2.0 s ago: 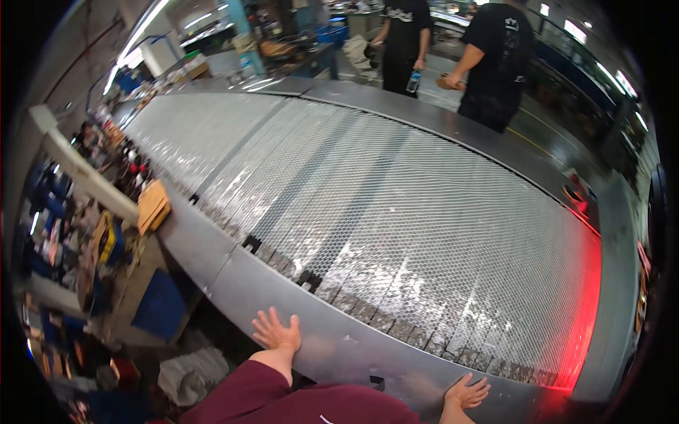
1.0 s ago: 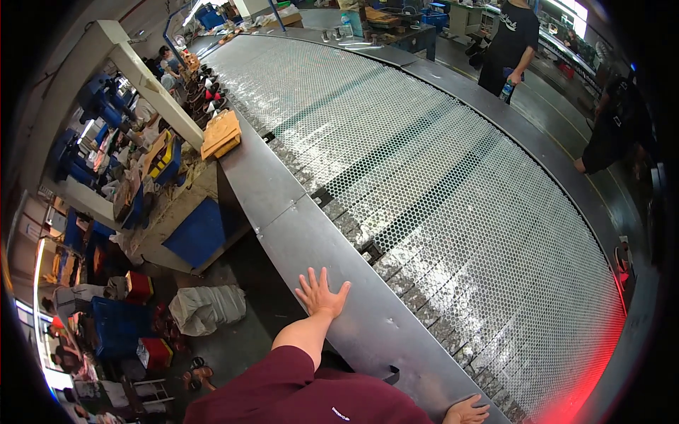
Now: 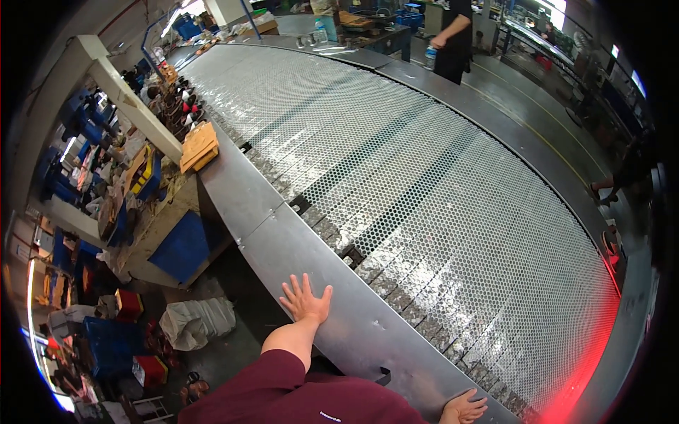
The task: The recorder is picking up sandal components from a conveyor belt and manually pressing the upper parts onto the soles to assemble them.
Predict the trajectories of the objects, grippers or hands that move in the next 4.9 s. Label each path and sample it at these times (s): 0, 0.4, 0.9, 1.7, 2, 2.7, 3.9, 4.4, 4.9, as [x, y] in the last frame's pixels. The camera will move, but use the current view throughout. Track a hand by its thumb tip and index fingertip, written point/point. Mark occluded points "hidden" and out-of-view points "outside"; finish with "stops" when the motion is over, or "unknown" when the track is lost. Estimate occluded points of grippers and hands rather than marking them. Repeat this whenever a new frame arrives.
right hand: [474, 392]/[486, 401] [473, 392]/[484, 401] [473, 393]/[484, 402] [471, 394]/[484, 403] [473, 394]/[485, 404] [477, 394]/[489, 403] outside outside outside

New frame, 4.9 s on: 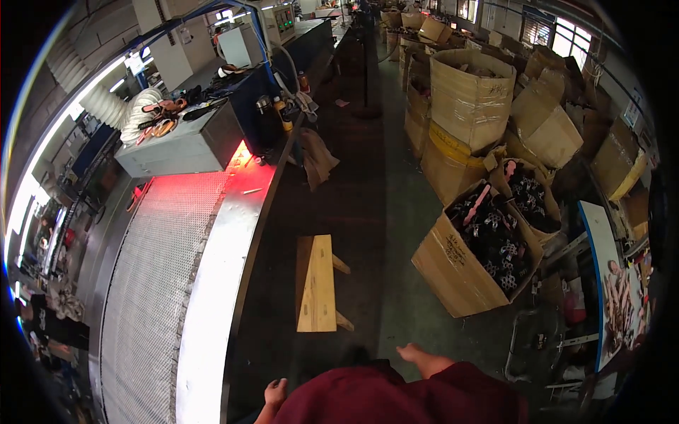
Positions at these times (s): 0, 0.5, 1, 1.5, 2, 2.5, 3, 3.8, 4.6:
left hand: [287, 381]/[280, 382] [295, 385]/[288, 387] [303, 369]/[291, 370] [311, 354]/[299, 354] [285, 353]/[279, 356] [230, 332]/[216, 329] unknown
right hand: [395, 348]/[406, 349] [383, 345]/[392, 348] [403, 354]/[411, 355] [417, 363]/[415, 359] [379, 317]/[391, 316] [237, 280]/[240, 257] [236, 288]/[239, 262] [246, 276]/[240, 258] [252, 244]/[243, 233]

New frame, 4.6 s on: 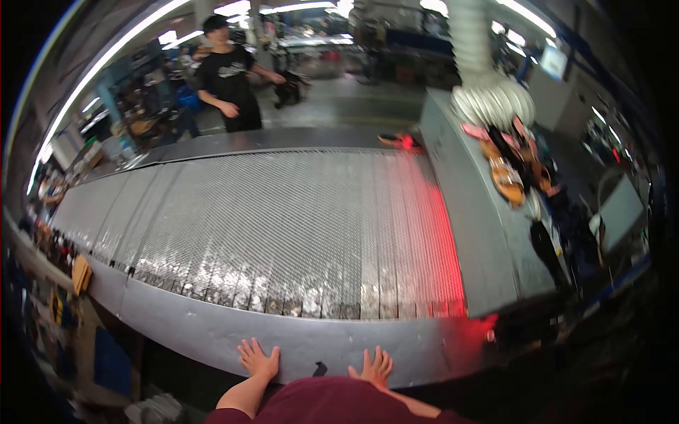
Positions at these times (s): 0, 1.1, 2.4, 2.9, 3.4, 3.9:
small thin metal tool: [443, 358] [443, 358] [443, 358] [461, 340] [485, 342] [488, 340]
left hand: [278, 350]/[251, 339] [291, 356]/[268, 346] [320, 364]/[303, 346] unknown
right hand: [350, 370]/[368, 351] [361, 371]/[373, 351] [436, 352]/[448, 343] [459, 349]/[462, 346] [482, 348]/[484, 344] [464, 345]/[475, 337]

